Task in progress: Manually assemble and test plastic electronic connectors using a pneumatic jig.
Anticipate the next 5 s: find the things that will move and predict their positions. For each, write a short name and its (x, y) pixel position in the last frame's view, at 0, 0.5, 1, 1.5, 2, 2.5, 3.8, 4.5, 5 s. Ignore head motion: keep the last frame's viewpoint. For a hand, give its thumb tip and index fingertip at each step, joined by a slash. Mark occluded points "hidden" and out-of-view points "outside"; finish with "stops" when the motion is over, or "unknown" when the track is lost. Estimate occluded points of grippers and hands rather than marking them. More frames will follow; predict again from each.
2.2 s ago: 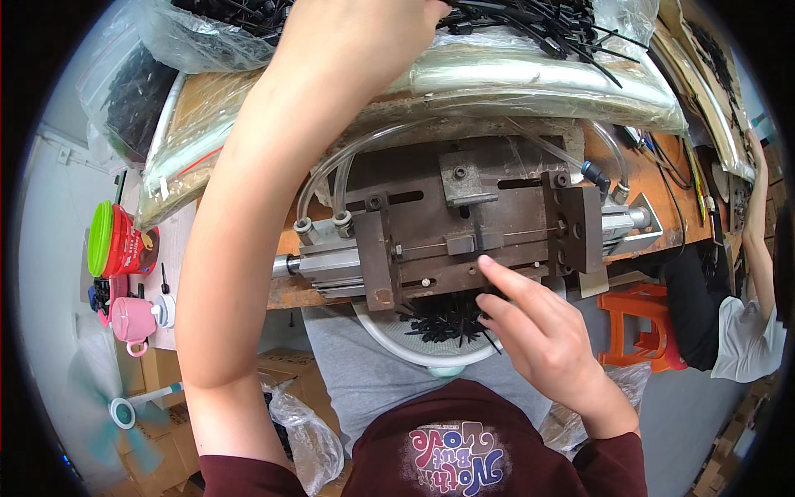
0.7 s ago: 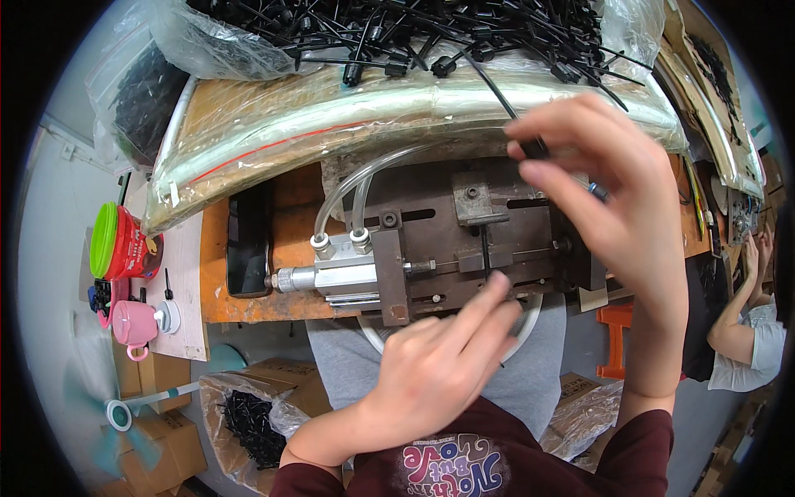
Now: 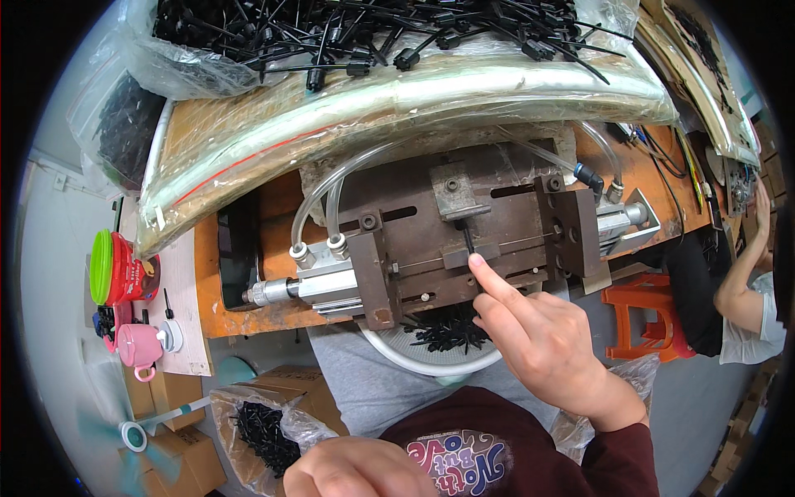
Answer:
black plastic connector: (471, 246) (466, 282) hidden hidden hidden hidden hidden hidden hidden
black plastic connector: hidden hidden hidden hidden hidden hidden (506, 345) (464, 260) (471, 246)
black plastic connector: hidden hidden hidden hidden hidden (515, 7) (566, 245) (627, 246) (637, 279)
black plastic connector: hidden hidden hidden hidden hidden hidden (503, 342) (459, 263) (460, 256)
right hand: (498, 322)/(495, 313) (486, 454)/(482, 422) unknown

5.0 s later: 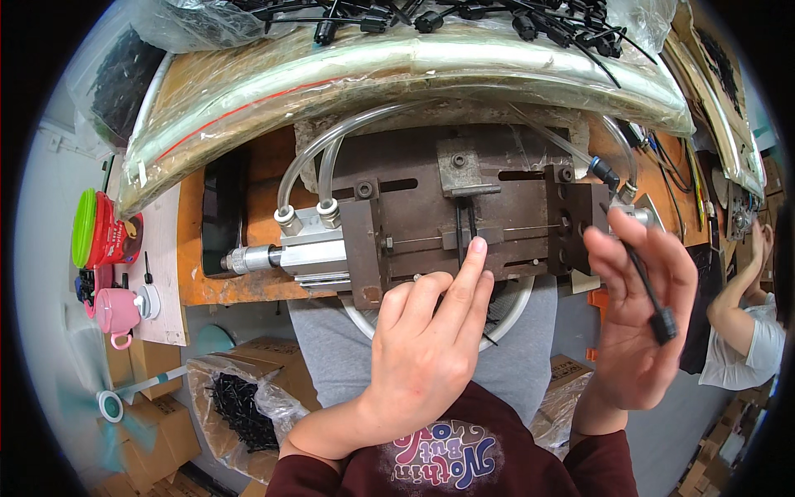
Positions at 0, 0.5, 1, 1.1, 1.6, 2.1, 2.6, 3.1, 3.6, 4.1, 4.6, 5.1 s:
black plastic connector: (473, 229) (475, 254) hidden hidden hidden hidden hidden hidden hidden hidden hidden hidden
black plastic connector: (647, 286) (527, 260) (473, 229) (471, 226) hidden hidden hidden hidden hidden hidden hidden hidden
black plastic connector: (458, 239) (441, 268) (432, 286) (438, 276) (471, 233) (471, 221) hidden hidden hidden hidden hidden hidden
black plastic connector: hidden hidden hidden hidden hidden (626, 84) (523, 333) (520, 335) (519, 344) (518, 346) (512, 351) (522, 337)
left hand: (472, 311)/(478, 277) (473, 348)/(473, 315) (454, 361)/(455, 329) (453, 354)/(459, 323) (470, 323)/(474, 298) (481, 317)/(483, 275) (486, 404)/(500, 370) (483, 403)/(493, 388) (479, 412)/(485, 392) (476, 412)/(481, 395) (476, 415)/(483, 393) (480, 407)/(489, 386)
right hand: (683, 340)/(645, 220) (520, 320)/(530, 298) (486, 309)/(483, 292) (485, 311)/(481, 293) (596, 61)/(604, 48) (685, 96)/(671, 72) (582, 276)/(541, 256) (546, 290)/(524, 296) (557, 290)/(523, 300) (552, 297)/(523, 301) (536, 311)/(512, 312) (517, 333)/(523, 307)

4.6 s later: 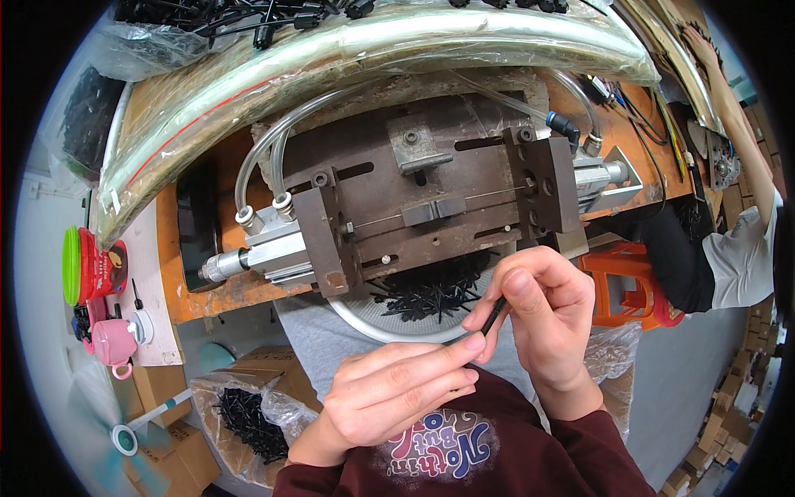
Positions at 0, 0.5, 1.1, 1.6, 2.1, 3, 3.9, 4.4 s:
black plastic connector: (491, 321) (499, 305) (428, 219) (437, 194) (432, 197) hidden hidden hidden
black plastic connector: hidden hidden hidden hidden outside (438, 198) hidden hidden
black plastic connector: hidden hidden hidden outside outside (594, 229) (433, 196) hidden
black plastic connector: hidden hidden hidden hidden hidden hidden (380, 12) (436, 156)
left hand: (467, 392)/(469, 368) (470, 384)/(473, 360) (449, 311)/(443, 286) (455, 276)/(450, 256) (473, 300)/(458, 239) (455, 284)/(450, 259) (390, 22)/outside (441, 287)/(440, 227)
right hand: (508, 276)/(483, 280) (492, 301)/(494, 274) (488, 13)/outside outside outside (561, 316)/(592, 173) (458, 286)/(455, 270) (487, 203)/(498, 166)

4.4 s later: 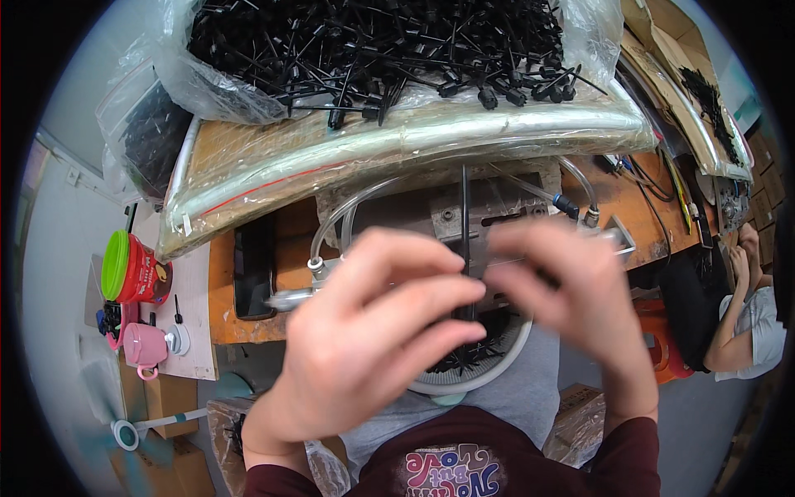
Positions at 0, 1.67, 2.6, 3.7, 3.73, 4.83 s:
black plastic connector: (466, 236) (466, 275) hidden hidden hidden hidden
black plastic connector: hidden (539, 260) (465, 266) hidden hidden hidden
black plastic connector: hidden hidden (428, 74) (449, 269) (454, 272) hidden
left hand: (464, 328)/(466, 285) (468, 343)/(469, 324) (426, 94)/(424, 79) (460, 356)/(461, 322) (464, 352)/(463, 321) (472, 353)/(474, 320)
right hand: (502, 269)/(511, 240) (558, 262)/(551, 241) (481, 342)/(479, 327) (493, 82)/(479, 59) (490, 84)/(477, 60) (492, 334)/(490, 302)

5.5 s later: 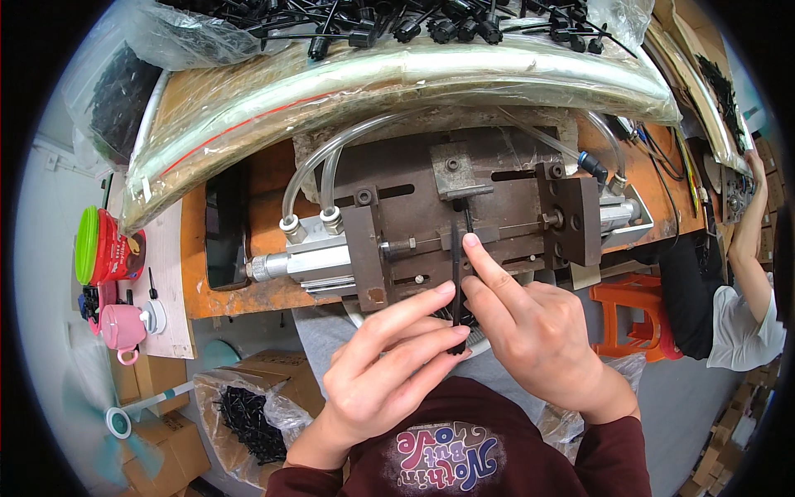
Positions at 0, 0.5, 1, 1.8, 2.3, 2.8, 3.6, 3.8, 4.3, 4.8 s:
black plastic connector: (456, 286) (477, 319) (466, 229) (466, 220) hidden hidden hidden hidden hidden hidden
black plastic connector: hidden hidden hidden (439, 24) outside (489, 263) (554, 295) (529, 310) (562, 289) (555, 287)
black plastic connector: hidden hidden hidden hidden hidden (473, 291) (472, 238) (472, 251) hidden hidden
black plastic connector: hidden hidden hidden hidden hidden hidden hidden (517, 331) (464, 250) (470, 226)
left hand: (450, 351)/(454, 327) (459, 380)/(464, 358) (467, 315)/(468, 289) (475, 303)/(474, 281) (506, 372)/(503, 320) (479, 344)/(478, 301) (491, 325)/(491, 294) (504, 360)/(501, 321) (468, 326)/(472, 292) (479, 316)/(481, 286)
right hand: (486, 304)/(480, 285) (492, 269)/(467, 264) (538, 39)/outside (463, 28)/(430, 10) outside (505, 295)/(485, 257) (543, 302)/(537, 271) (515, 324)/(508, 290) (533, 293)/(533, 260) (530, 293)/(529, 261)

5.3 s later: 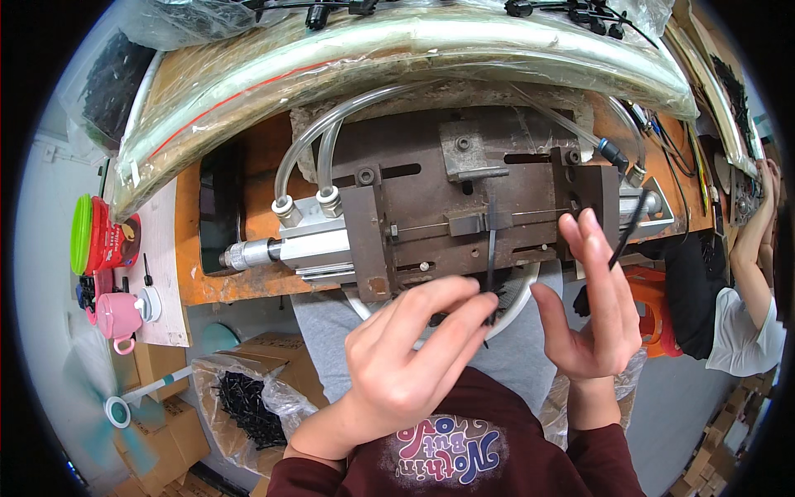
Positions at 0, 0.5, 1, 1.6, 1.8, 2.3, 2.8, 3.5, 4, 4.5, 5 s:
black plastic connector: (615, 255) (612, 263) (511, 244) (479, 204) (484, 240) hidden hidden hidden hidden hidden hidden
black plastic connector: (491, 258) (479, 212) (481, 253) hidden hidden hidden hidden hidden hidden hidden hidden
black plastic connector: hidden hidden hidden outside outside (461, 183) (485, 218) hidden hidden hidden hidden
bunch of black plastic connectors: hidden hidden hidden hidden hidden hidden outside (616, 59) (612, 201) (618, 226) (604, 221)
black plastic connector: hidden hidden hidden hidden hidden hidden hidden hidden (482, 328) (450, 232) (453, 221)
left hand: (474, 325)/(482, 297) (472, 299)/(479, 272) (435, 69)/(422, 33) outside (404, 2)/outside (473, 348)/(475, 300) (484, 303)/(485, 280) (524, 329)/(485, 207) (474, 373)/(479, 352) (439, 279)/(439, 257) (443, 262)/(455, 208)
right hand: (538, 275)/(575, 226) (529, 314)/(584, 251) (506, 309)/(515, 290) (480, 299)/(486, 280) (496, 293)/(512, 263) outside outside (600, 54)/(575, 25) (574, 206)/(563, 175) (592, 222)/(574, 204) (583, 228)/(560, 208)

